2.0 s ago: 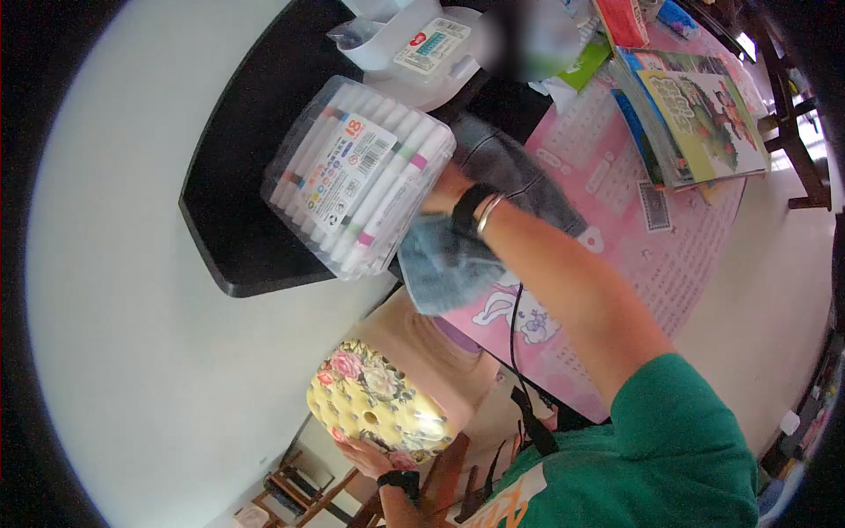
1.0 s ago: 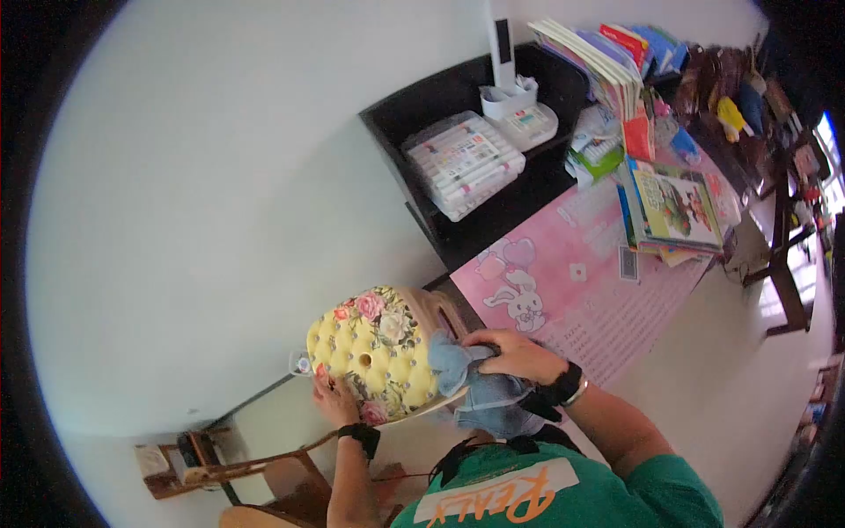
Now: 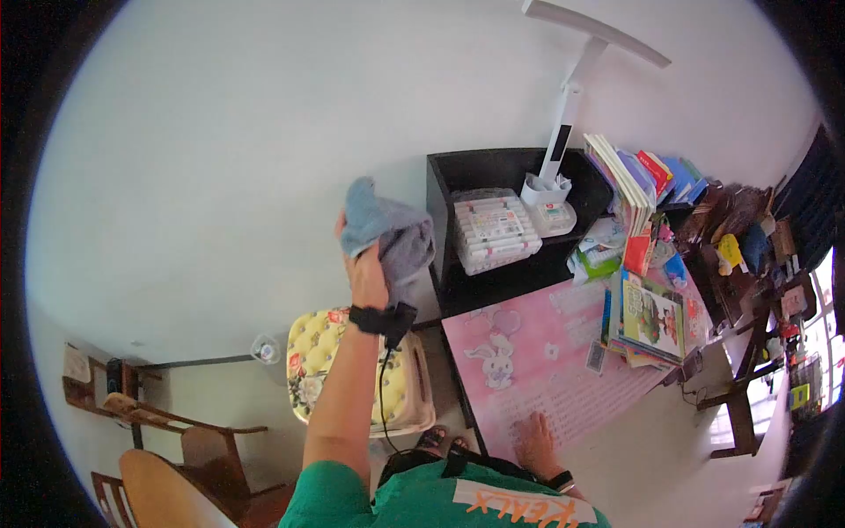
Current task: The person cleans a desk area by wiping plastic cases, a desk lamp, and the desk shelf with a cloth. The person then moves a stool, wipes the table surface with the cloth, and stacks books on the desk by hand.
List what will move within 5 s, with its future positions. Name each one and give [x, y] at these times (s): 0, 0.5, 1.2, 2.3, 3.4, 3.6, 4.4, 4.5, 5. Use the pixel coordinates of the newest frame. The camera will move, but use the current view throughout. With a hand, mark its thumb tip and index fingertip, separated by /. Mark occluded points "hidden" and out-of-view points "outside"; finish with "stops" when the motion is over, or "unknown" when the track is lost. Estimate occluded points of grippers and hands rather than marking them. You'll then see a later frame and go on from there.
blue-grey cloth: [389, 238] [419, 282] [422, 287] [428, 293] [474, 483] [524, 503] [590, 505] [605, 507] [564, 432]
left hand: [375, 226]/[356, 205] [414, 266]/[406, 256] [419, 293]/[424, 290] [427, 281]/[423, 270] [459, 479]/[465, 470] [531, 509]/[533, 496] [561, 514]/[578, 481] outside/[598, 501] [557, 436]/[558, 412]
right hand: [517, 443]/[519, 426] [516, 449]/[518, 423] [512, 446]/[517, 422] [516, 444]/[518, 421] [545, 499]/[544, 482] [552, 510]/[554, 488] [613, 509]/[605, 499] [620, 515]/[610, 503] [622, 500]/[620, 482]

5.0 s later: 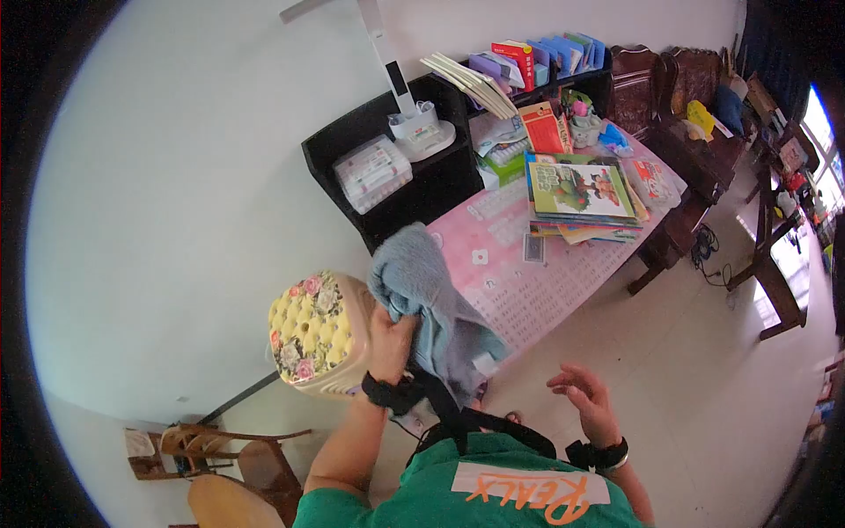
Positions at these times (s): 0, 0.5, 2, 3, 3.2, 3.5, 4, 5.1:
blue-grey cloth: [429, 306] [395, 220] [429, 193] [554, 278] [518, 287] [522, 268] [570, 225] [570, 225]
left hand: [417, 310]/[414, 287] [380, 223]/[364, 214] [423, 204]/[425, 190] [518, 297]/[529, 260] [525, 301]/[519, 264] [525, 291]/[512, 255] [530, 192]/[510, 191] [554, 188]/[542, 188]
right hand: [569, 390]/[564, 368] [557, 346]/[555, 335] [548, 366]/[550, 359] [621, 344]/[617, 335] [621, 324]/[615, 313] [633, 267]/[639, 242] [630, 211]/[643, 185] [641, 198]/[639, 198]

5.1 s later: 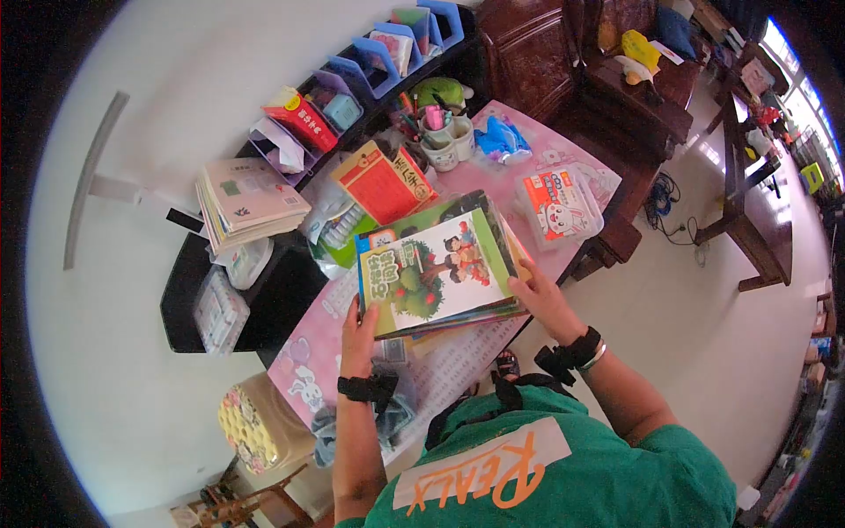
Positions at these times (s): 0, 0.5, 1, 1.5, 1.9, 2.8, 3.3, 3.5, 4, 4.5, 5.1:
book stack with green tree cover: [433, 271] [441, 271] [440, 271] [441, 269] [441, 268] [330, 405] [341, 401] stops
left hand: [375, 306]/[371, 294] [386, 316]/[369, 305] [383, 293]/[380, 288] [395, 309]/[381, 302] [395, 308]/[380, 297] [316, 449]/[299, 437] [323, 441]/[313, 428] [303, 407]/[284, 390] [411, 329]/[394, 312] [391, 322]/[375, 301] [373, 303]/[382, 300]
right hand: [512, 280]/[519, 263] [514, 267]/[523, 248] [511, 263]/[519, 252] [512, 255]/[516, 247] [503, 251]/[508, 240] [372, 398]/[374, 359] [385, 387]/[386, 363] [459, 316]/[457, 300] [507, 256]/[517, 248] [500, 286]/[511, 271] [508, 271]/[512, 261]

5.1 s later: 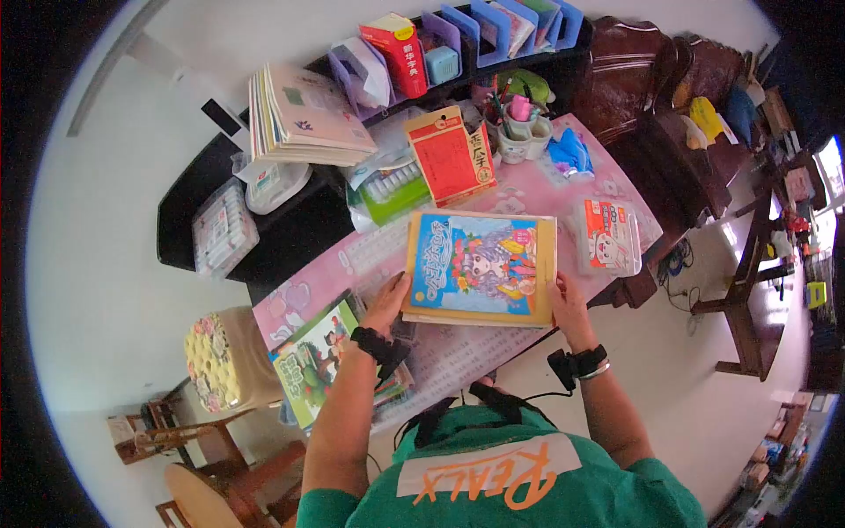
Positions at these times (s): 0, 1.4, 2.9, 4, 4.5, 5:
book stack with green tree cover: [325, 360] [325, 360] [325, 360] [321, 360] [314, 362] [287, 302]
left hand: [405, 273]/[409, 272] [417, 274]/[396, 252] [317, 387]/[295, 368] [295, 396]/[299, 389] [288, 398]/[289, 388] [260, 340]/[259, 330]
right hand: [549, 284]/[552, 274] [540, 275]/[552, 257] [456, 327]/[453, 311] [363, 345]/[379, 313] [366, 349]/[367, 309] [330, 288]/[328, 254]

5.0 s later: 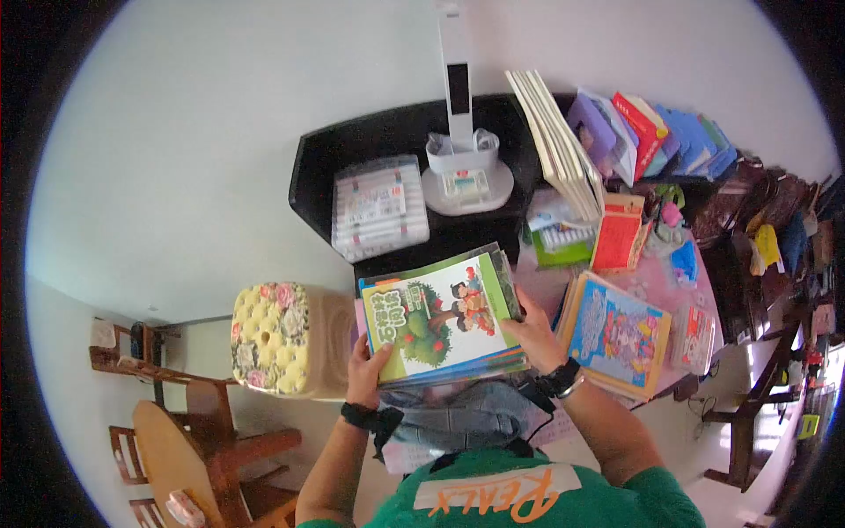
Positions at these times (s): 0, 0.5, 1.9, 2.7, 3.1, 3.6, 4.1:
book stack with green tree cover: [438, 317] [431, 265] [442, 252] stops
left hand: [386, 346]/[378, 331] [384, 266]/[380, 259] [397, 294]/[396, 258] [403, 295]/[398, 259] [411, 320]/[407, 281] [552, 360]/[543, 323] [568, 370]/[552, 336]
right hand: [503, 321]/[506, 285] [489, 268]/[502, 240] [487, 291]/[486, 249] [496, 278]/[492, 246] [528, 344]/[532, 322] [650, 368]/[658, 358] [655, 369]/[655, 356]

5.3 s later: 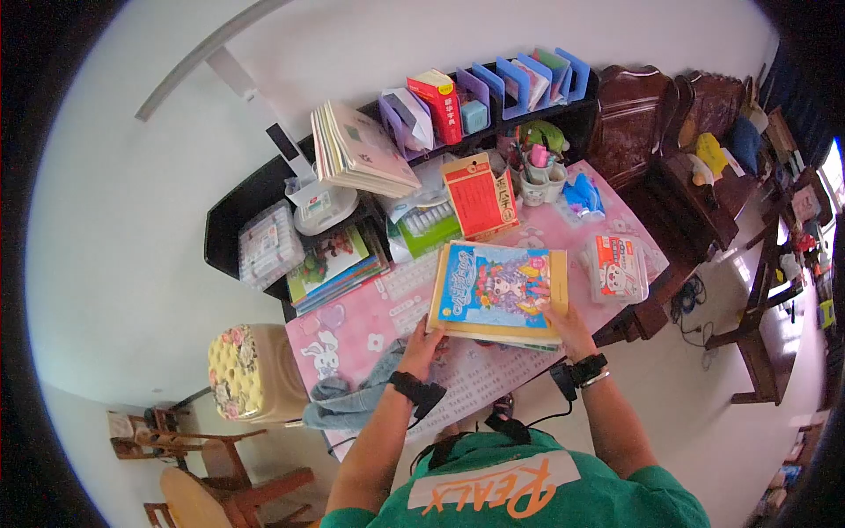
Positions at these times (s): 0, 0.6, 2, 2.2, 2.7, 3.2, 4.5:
book stack with blue and yellow cartoon cover: [499, 290] [503, 291] [504, 291] [504, 290] [504, 289] [508, 286] [538, 236]
left hand: [443, 327]/[433, 314] [446, 334]/[426, 310] [454, 295]/[446, 287] [458, 297]/[443, 285] [459, 297]/[444, 280] [437, 284]/[439, 283] [450, 333]/[430, 297]
right hand: [542, 304]/[541, 298] [545, 311]/[545, 306] [548, 307]/[555, 305] [542, 311]/[554, 303] [546, 301]/[548, 294] [550, 303]/[551, 292] [585, 268]/[579, 263]

